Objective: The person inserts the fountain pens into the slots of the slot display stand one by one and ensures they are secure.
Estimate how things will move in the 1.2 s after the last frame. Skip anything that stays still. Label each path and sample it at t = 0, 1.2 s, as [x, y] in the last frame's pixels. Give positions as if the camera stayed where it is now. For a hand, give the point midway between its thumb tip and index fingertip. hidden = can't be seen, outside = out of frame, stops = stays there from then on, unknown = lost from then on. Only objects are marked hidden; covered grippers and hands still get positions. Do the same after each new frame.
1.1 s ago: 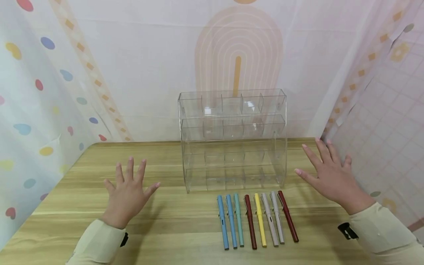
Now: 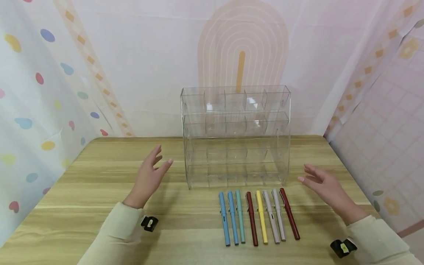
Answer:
left hand: [158, 150] [175, 141]
right hand: [291, 170] [273, 190]

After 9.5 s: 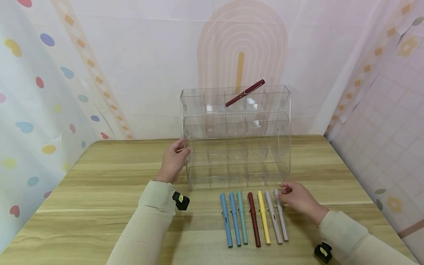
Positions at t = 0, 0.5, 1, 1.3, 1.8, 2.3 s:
light grey fountain pen: [281, 215] [282, 215] [283, 215] [286, 216] [288, 208] [291, 182]
right hand: [267, 191] [265, 194] [265, 194] [269, 193] [274, 184] [283, 159]

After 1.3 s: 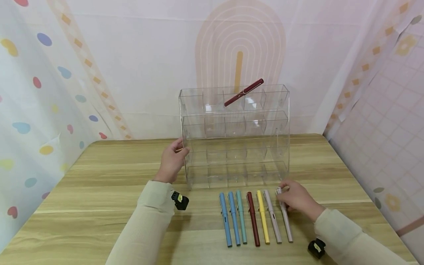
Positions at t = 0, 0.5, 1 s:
light grey fountain pen: [285, 215] [287, 208] [290, 181]
right hand: [268, 192] [273, 183] [282, 159]

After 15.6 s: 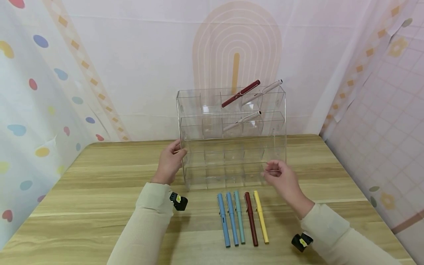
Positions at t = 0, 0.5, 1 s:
right hand: [254, 168] [249, 186] [245, 193]

